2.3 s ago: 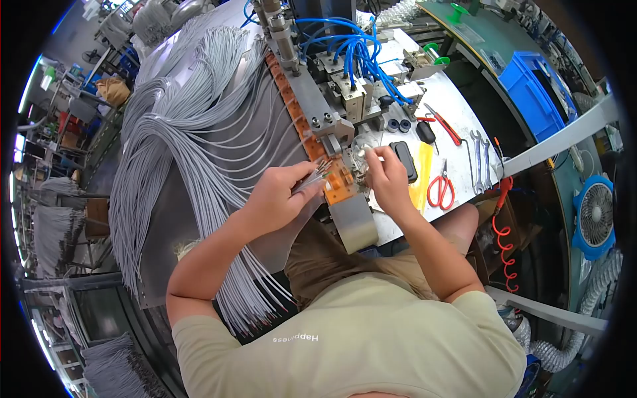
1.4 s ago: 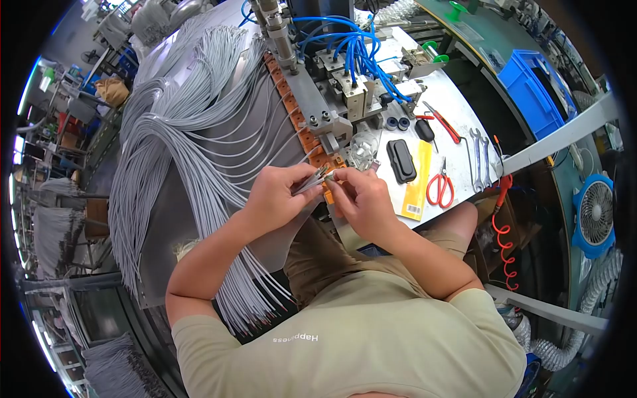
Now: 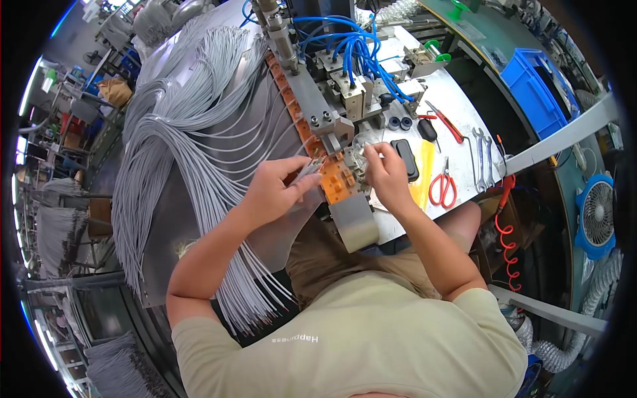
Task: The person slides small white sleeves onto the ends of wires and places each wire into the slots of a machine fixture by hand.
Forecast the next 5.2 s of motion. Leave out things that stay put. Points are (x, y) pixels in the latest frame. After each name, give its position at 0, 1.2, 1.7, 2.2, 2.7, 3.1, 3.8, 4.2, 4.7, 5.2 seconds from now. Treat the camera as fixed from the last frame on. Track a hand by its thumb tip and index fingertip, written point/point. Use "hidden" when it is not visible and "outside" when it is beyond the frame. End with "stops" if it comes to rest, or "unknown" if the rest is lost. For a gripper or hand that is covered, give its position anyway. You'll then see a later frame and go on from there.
bunch of grey wires: (305, 173) (308, 186) (307, 184) (310, 190) (312, 196) (312, 195) (311, 186) (307, 189) (310, 197) (310, 192)
grey wire with white sleeve: hidden hidden (323, 177) (334, 163) (334, 168) (333, 169) (311, 153) stops
grey wire with white sleeve: hidden hidden hidden hidden hidden hidden hidden hidden (325, 189) (330, 176)
left hand: (314, 180)/(313, 178) (318, 188)/(318, 181) (315, 181)/(316, 171) (316, 192)/(325, 176) (316, 199)/(324, 181) (316, 195)/(325, 173) (318, 193)/(320, 182) (315, 196)/(316, 185) (318, 198)/(319, 190) (308, 186)/(315, 170)
right hand: (365, 150)/(365, 158) (333, 185)/(332, 179) (332, 179)/(339, 173) (354, 157)/(358, 160) (348, 159)/(354, 163) (350, 158)/(354, 162) (336, 189)/(337, 180) (332, 192)/(332, 184) (333, 197)/(334, 189) (345, 172)/(352, 168)

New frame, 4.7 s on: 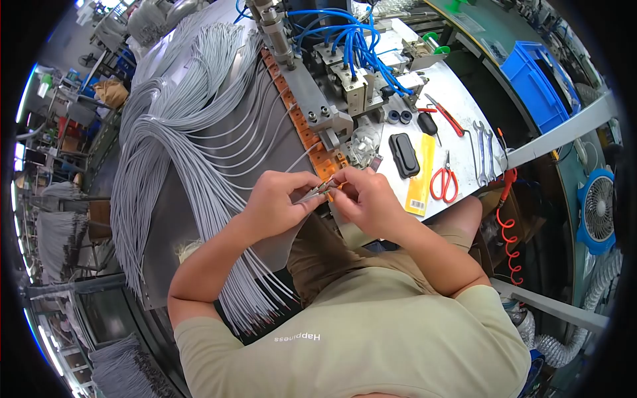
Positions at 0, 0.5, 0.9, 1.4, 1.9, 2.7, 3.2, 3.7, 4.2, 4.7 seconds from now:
bunch of grey wires: (310, 195) (309, 190) (311, 188) (303, 177) (308, 181) (307, 181) (317, 197) (308, 175) stops
grey wire with white sleeve: (324, 186) (330, 173) (331, 166) hidden hidden hidden hidden hidden hidden hidden
grey wire with white sleeve: hidden hidden hidden hidden hidden (323, 178) (330, 166) hidden hidden hidden
left hand: (318, 196)/(319, 188) (307, 184)/(314, 168) (321, 207)/(322, 199) (317, 184)/(317, 179) (317, 187)/(317, 177) (317, 186)/(319, 179) (322, 221)/(328, 213) (311, 185)/(316, 178) stops
right hand: (333, 194)/(334, 186) (345, 168)/(352, 164) (352, 153)/(357, 159) (373, 156)/(373, 161) (332, 185)/(335, 181) (331, 184)/(338, 178) (350, 154)/(357, 161) (371, 146)/(370, 151) (331, 184)/(333, 177) (331, 181)/(331, 177)

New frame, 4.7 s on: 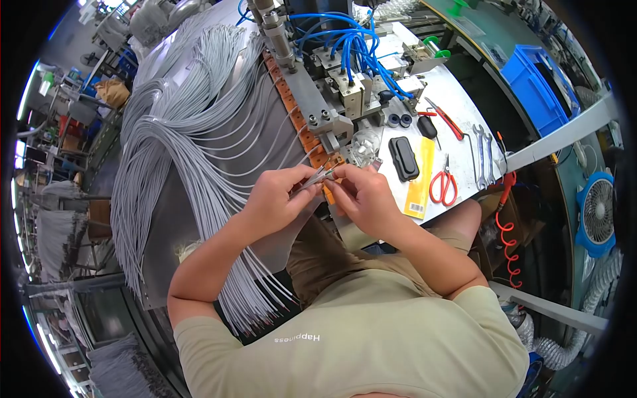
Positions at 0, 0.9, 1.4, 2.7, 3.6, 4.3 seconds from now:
bunch of grey wires: (310, 182) (310, 179) (318, 210) (308, 181) (305, 185) (308, 178)
left hand: (313, 189)/(316, 182) (316, 192)/(323, 186) (327, 227)/(334, 219) (314, 187)/(316, 178) stops
right hand: (331, 184)/(331, 179) (330, 176)/(335, 174) (347, 155)/(353, 162) (329, 184)/(331, 179) (349, 159)/(355, 159) (361, 153)/(362, 160)

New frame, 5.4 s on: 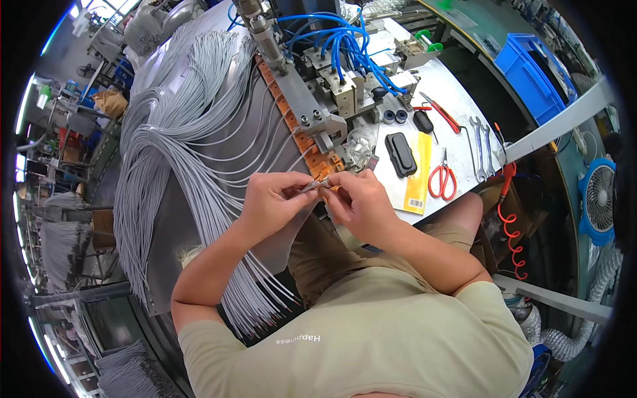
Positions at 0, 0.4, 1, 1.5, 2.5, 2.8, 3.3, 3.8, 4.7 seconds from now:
grey wire with white sleeve: (322, 183) (320, 189) (327, 168) hidden hidden hidden hidden hidden hidden
grey wire with white sleeve: hidden hidden hidden hidden (317, 175) (319, 178) (329, 166) (329, 167) hidden
left hand: (313, 195)/(314, 182) (310, 198)/(315, 198) (311, 198)/(319, 182) (309, 186)/(314, 176) (311, 187)/(313, 179) (311, 187)/(316, 181) (305, 193)/(311, 180) (313, 193)/(320, 178) (310, 185)/(312, 175)
right hand: (327, 192)/(327, 186) (328, 198)/(327, 191) (345, 155)/(351, 160) (352, 150)/(354, 155) (323, 183)/(322, 178) (326, 182)/(329, 177) (339, 160)/(347, 161) (344, 156)/(349, 162) (326, 184)/(326, 178)

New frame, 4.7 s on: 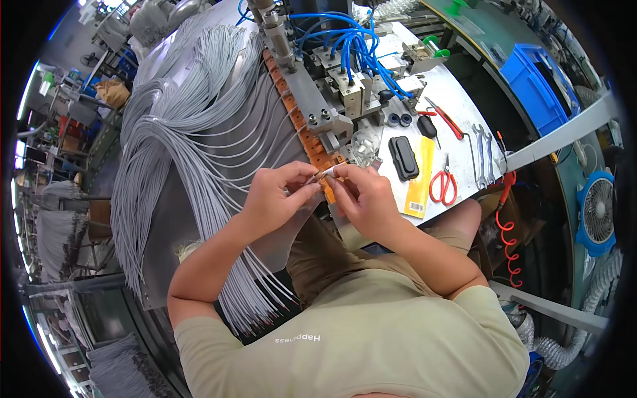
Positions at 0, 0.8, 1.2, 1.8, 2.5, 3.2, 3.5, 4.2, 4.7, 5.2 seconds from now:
grey wire with white sleeve: (324, 173) (323, 177) (336, 166) (335, 166) hidden hidden hidden hidden hidden hidden
grey wire with white sleeve: hidden hidden hidden hidden (327, 182) (327, 182) (329, 183) (331, 182) (331, 169) (330, 168)
left hand: (314, 184)/(317, 174) (315, 192)/(319, 191) (319, 199)/(330, 184) (316, 189)/(328, 180) (318, 185)/(326, 174) (319, 195)/(323, 184) (320, 196)/(323, 185) (319, 191)/(324, 187) (311, 184)/(314, 178) (309, 182)/(312, 173)
right hand: (331, 184)/(331, 178) (330, 188)/(336, 181) (351, 156)/(356, 160) (348, 154)/(353, 161) (341, 189)/(349, 183) (336, 191)/(336, 185) (334, 194)/(337, 190) (336, 179)/(345, 175) (349, 154)/(355, 161) (350, 153)/(353, 161)

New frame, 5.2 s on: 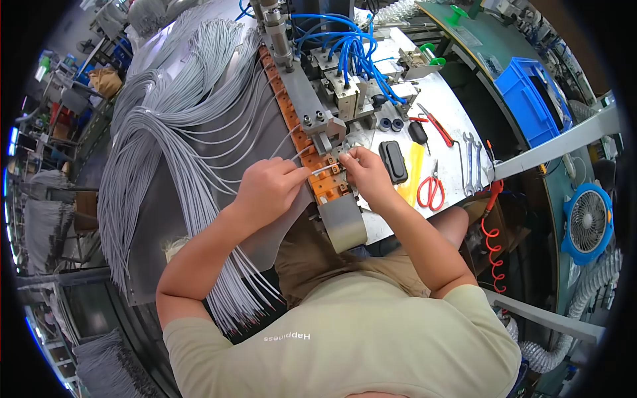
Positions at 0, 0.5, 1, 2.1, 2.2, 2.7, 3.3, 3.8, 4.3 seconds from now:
bunch of grey wires: hidden hidden (213, 235) (264, 196) (258, 193) (299, 175) (304, 180) (305, 184) (306, 195)
left hand: (300, 183)/(304, 173) (185, 151)/(161, 137) (218, 222)/(210, 208) (322, 226)/(328, 220) (333, 206)/(336, 197) (315, 185)/(316, 182) (316, 189)/(315, 183) (315, 195)/(319, 192) (312, 203)/(317, 191)
right hand: (341, 155)/(344, 164) (311, 238)/(316, 236) (316, 242)/(325, 244) (367, 188)/(374, 188) (354, 170)/(360, 170) (333, 188)/(336, 181) (328, 187)/(329, 182) (324, 184)/(331, 182) (339, 156)/(345, 163)

